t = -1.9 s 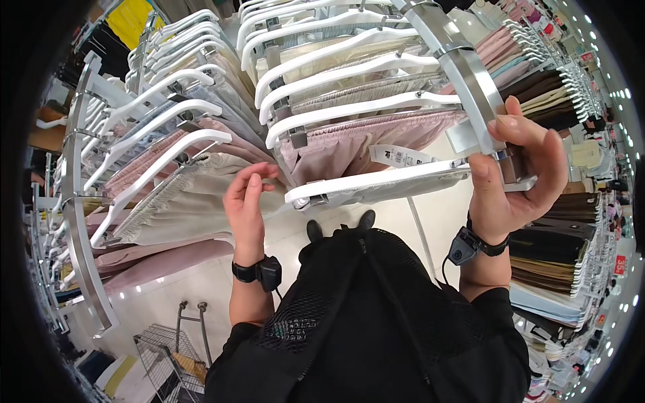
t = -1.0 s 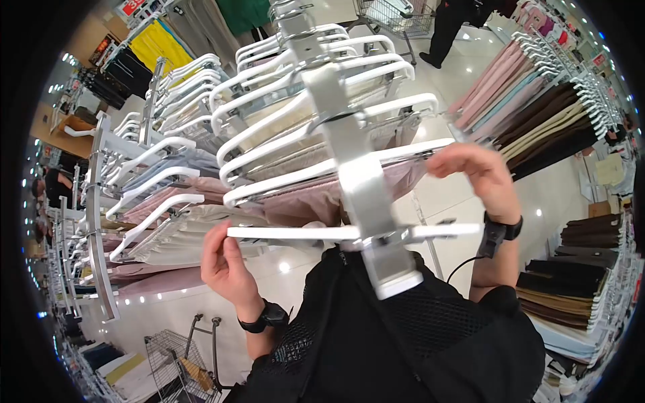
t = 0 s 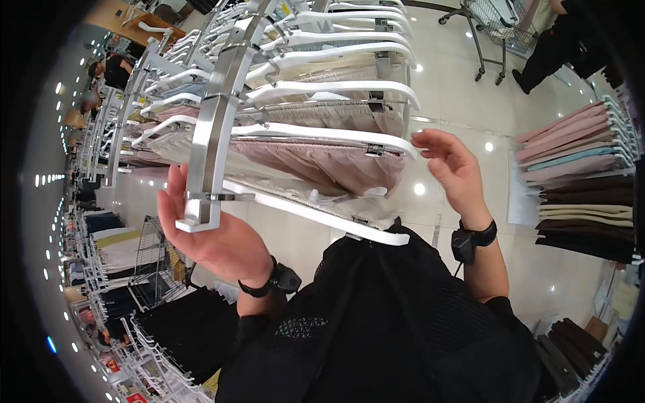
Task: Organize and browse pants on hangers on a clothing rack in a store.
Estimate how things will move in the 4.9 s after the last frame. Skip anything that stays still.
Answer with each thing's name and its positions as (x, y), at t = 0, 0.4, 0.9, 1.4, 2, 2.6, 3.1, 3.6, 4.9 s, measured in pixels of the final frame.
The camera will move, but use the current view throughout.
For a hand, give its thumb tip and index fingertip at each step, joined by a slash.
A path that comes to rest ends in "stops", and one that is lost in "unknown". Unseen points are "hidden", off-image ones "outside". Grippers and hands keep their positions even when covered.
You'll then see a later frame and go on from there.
light gray pants on white hanger: (307, 212) (307, 212) (311, 210) (298, 211) (306, 210) (342, 218) stops
pink pants on white hanger: (307, 156) (304, 157) (295, 180) (330, 187) stops
taupe pants on white hanger: (307, 109) (307, 109) (307, 109) (320, 135) (308, 154) (320, 134) (340, 171) stops
beige pants on white hanger: (317, 69) (317, 69) (317, 69) (317, 69) (317, 69) (317, 69) (317, 69) (323, 96) (340, 152)
light blue pants on white hanger: hidden hidden (353, 26) (353, 26) (353, 26) (353, 26) (353, 26) (353, 26) (364, 72)
left hand: (190, 251)/(161, 187) (197, 234)/(174, 197) (175, 223)/(170, 197) (174, 224)/(162, 194) (176, 216)/(171, 201) (177, 221)/(173, 200) (178, 212)/(176, 198) (177, 210)/(179, 197) (181, 207)/(180, 196)
right hand: (432, 155)/(425, 131) (381, 179)/(369, 151) (406, 185)/(385, 158) (384, 124)/(359, 83) (379, 142)/(353, 103) (414, 141)/(371, 91) (394, 55)/(384, 24) (367, 57)/(356, 47) (384, 34)/(369, 10)

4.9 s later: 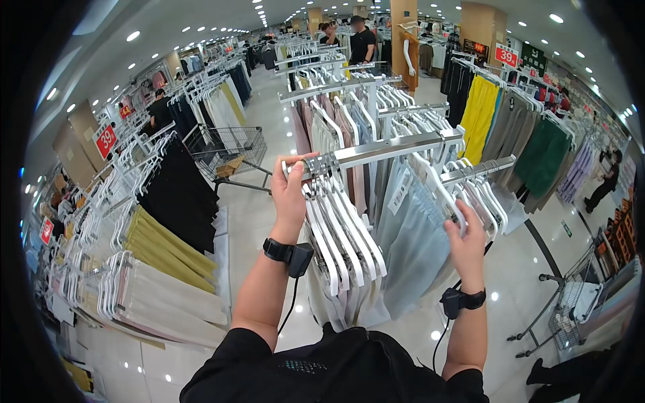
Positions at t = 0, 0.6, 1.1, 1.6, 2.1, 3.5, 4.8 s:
cream pants on white hanger: (373, 237) (373, 237) (373, 237) (373, 237) (373, 237) (373, 237) (381, 198)
light blue pants on white hanger: (418, 227) (399, 230) (411, 223) (416, 224) (420, 226) (408, 211) (442, 197)
left hand: (298, 163)/(303, 160) (296, 161)/(302, 159) (296, 162)/(304, 160) (296, 161)/(303, 159) (295, 161)/(302, 159) (311, 178)/(309, 163) (314, 188)/(312, 160)
right hand: (450, 222)/(460, 203) (411, 228)/(410, 212) (446, 211)/(446, 200) (450, 209)/(450, 199) (451, 211)/(451, 199) (420, 202)/(431, 186) (417, 204)/(422, 207)

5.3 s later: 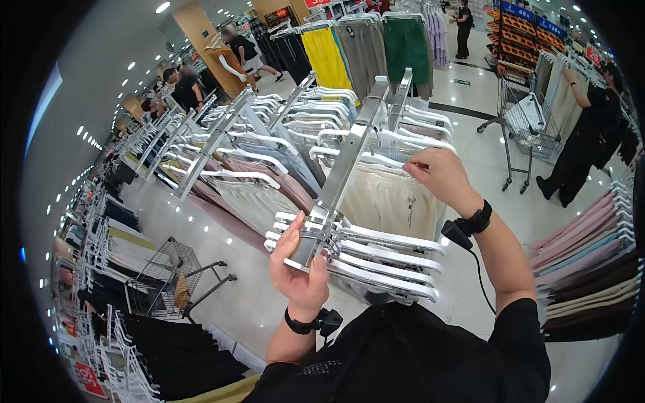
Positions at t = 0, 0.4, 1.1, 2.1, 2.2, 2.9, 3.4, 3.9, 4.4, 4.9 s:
beige pants on white hanger: (381, 240) (381, 240) (381, 240) (378, 238) (377, 227) (379, 209) (379, 212) (377, 212) (374, 194) (374, 194)
cream pants on white hanger: (383, 191) (386, 193) (376, 174) stops
light blue pants on white hanger: (398, 147) (398, 147) (393, 153) (386, 152) stops
right hand: (408, 167)/(412, 167) (409, 169)/(412, 167) (427, 152)/(421, 144) (411, 253)/(396, 238) (412, 238)/(399, 224) (419, 193)/(411, 182) (416, 199)/(409, 187) (417, 198)/(409, 186) (410, 251)/(400, 235) (414, 252)/(399, 244)

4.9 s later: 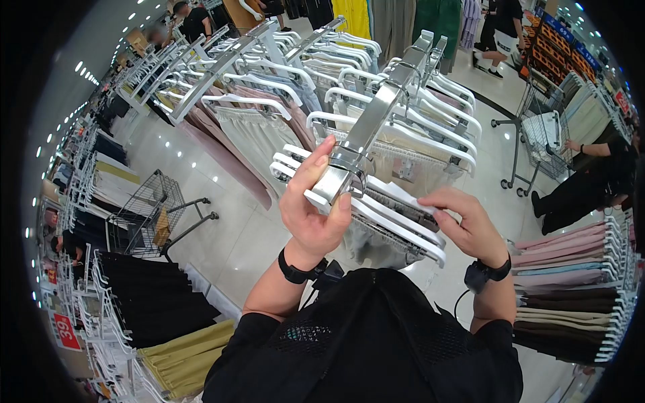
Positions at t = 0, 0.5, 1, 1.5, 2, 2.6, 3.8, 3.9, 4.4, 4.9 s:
light gray pants on white hanger: (375, 236) (375, 236) (375, 236) (375, 236) (375, 236) (375, 236) (375, 236) (375, 236) (374, 234) (373, 220)
pink pants on white hanger: (385, 217) (385, 217) (385, 217) (385, 217) (385, 217) (385, 219) (389, 203) (389, 201) stops
taupe pants on white hanger: (393, 199) (396, 184) (393, 181) (394, 182) (394, 183) (398, 172) stops
right hand: (437, 215)/(424, 202) (432, 184)/(427, 168) (433, 178)/(429, 164) (432, 178)/(428, 164) (432, 178)/(427, 164) (419, 252)/(411, 224) (419, 208)/(415, 192) (420, 208)/(418, 190) (407, 256)/(401, 233) (415, 238)/(407, 224)

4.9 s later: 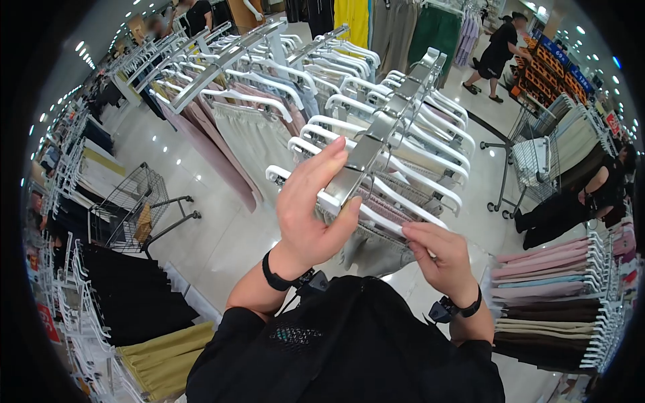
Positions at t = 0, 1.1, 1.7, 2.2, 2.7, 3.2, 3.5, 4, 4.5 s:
light gray pants on white hanger: (368, 230) (345, 227) stops
left hand: (348, 199)/(342, 158) (334, 205)/(318, 167) (309, 196)/(317, 148) (327, 61)/(335, 62) (394, 76)/(396, 75) (401, 76)/(392, 76) (401, 76)/(396, 77) (404, 72)/(399, 73) (400, 65)/(402, 61)
right hand: (410, 248)/(403, 234) (408, 344)/(407, 345) (418, 313)/(417, 313) (383, 325)/(381, 326) (363, 343)/(362, 343) (370, 342)/(368, 342) (375, 338)/(373, 338) (378, 337)/(377, 339) (379, 334)/(377, 335)

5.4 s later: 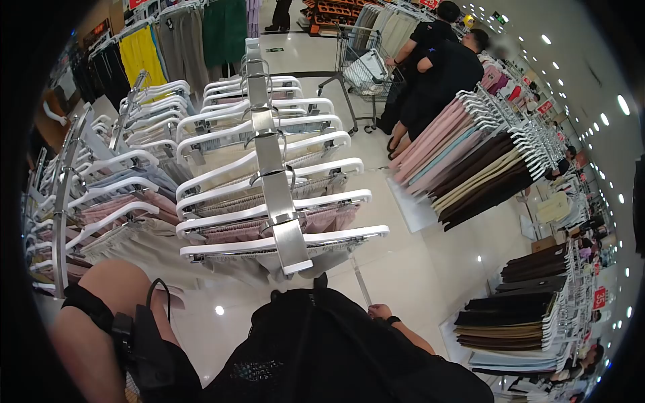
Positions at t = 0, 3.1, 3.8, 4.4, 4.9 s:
right hand: (367, 308)/(367, 309) (552, 333)/(553, 319) unknown

